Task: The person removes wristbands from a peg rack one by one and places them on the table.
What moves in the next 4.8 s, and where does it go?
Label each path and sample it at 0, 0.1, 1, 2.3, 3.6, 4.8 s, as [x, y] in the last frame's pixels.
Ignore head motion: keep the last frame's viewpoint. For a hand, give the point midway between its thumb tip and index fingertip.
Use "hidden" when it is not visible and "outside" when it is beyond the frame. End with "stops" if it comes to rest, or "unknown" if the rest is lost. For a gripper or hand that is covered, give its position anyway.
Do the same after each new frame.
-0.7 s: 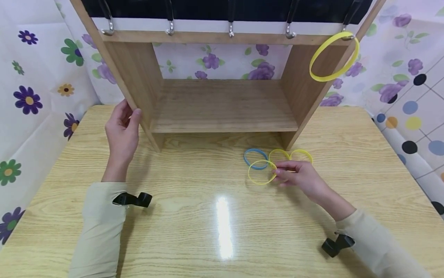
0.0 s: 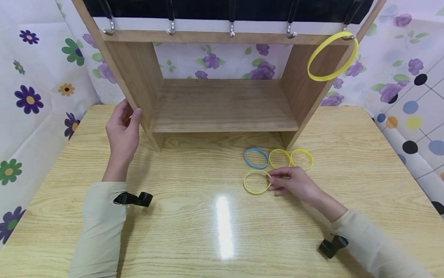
right hand: [265, 177] [265, 177] [266, 178] [310, 110] [326, 75] [333, 65]

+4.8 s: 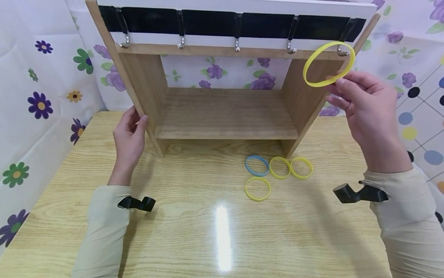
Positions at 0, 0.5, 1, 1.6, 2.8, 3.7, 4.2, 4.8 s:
yellow wristband: [329, 64] [326, 70] [307, 100] [295, 126] [286, 174] [283, 188] stops
right hand: [330, 78] [329, 81] [312, 105] [299, 129] [292, 173] [291, 184] stops

